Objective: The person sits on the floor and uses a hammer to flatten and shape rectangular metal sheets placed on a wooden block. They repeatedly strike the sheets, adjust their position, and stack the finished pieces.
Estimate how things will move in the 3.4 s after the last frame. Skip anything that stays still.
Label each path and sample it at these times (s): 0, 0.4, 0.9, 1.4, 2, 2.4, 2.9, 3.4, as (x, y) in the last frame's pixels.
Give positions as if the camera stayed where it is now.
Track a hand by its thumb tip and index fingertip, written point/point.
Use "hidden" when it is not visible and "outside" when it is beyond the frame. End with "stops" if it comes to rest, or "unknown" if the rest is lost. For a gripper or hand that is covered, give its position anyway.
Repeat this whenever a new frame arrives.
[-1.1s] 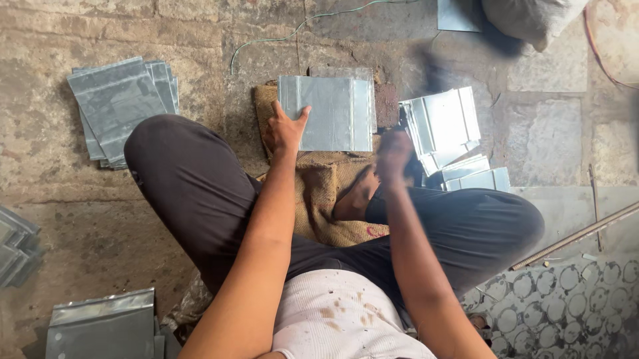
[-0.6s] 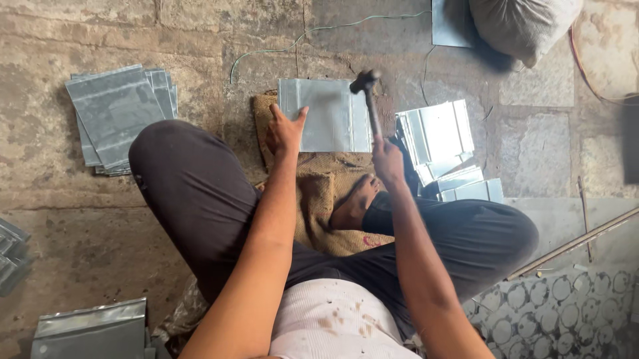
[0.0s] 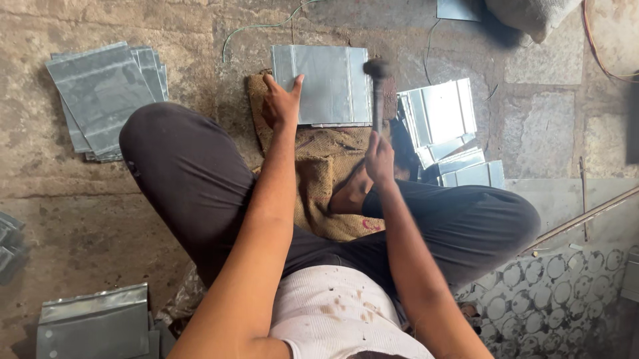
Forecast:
rectangular gray metal sheet: (321, 85) (321, 75) (322, 74) (342, 84) (347, 91) (344, 98) (320, 95) (219, 91)
dark-headed hammer: (377, 96) (366, 107) (392, 112) (417, 102) (376, 99) (355, 84) (352, 95) (358, 104)
left hand: (302, 79)/(274, 85) (300, 65)/(271, 72) (282, 65)/(276, 73) (298, 79)/(295, 78) (300, 89)/(296, 84) (302, 100)/(297, 94) (274, 91)/(269, 90) (185, 128)/(185, 132)
right hand: (379, 131)/(372, 146) (373, 140)/(371, 155) (384, 150)/(376, 163) (410, 158)/(395, 171) (365, 140)/(357, 153) (352, 118)/(348, 129) (360, 129)/(351, 143) (346, 131)/(346, 145)

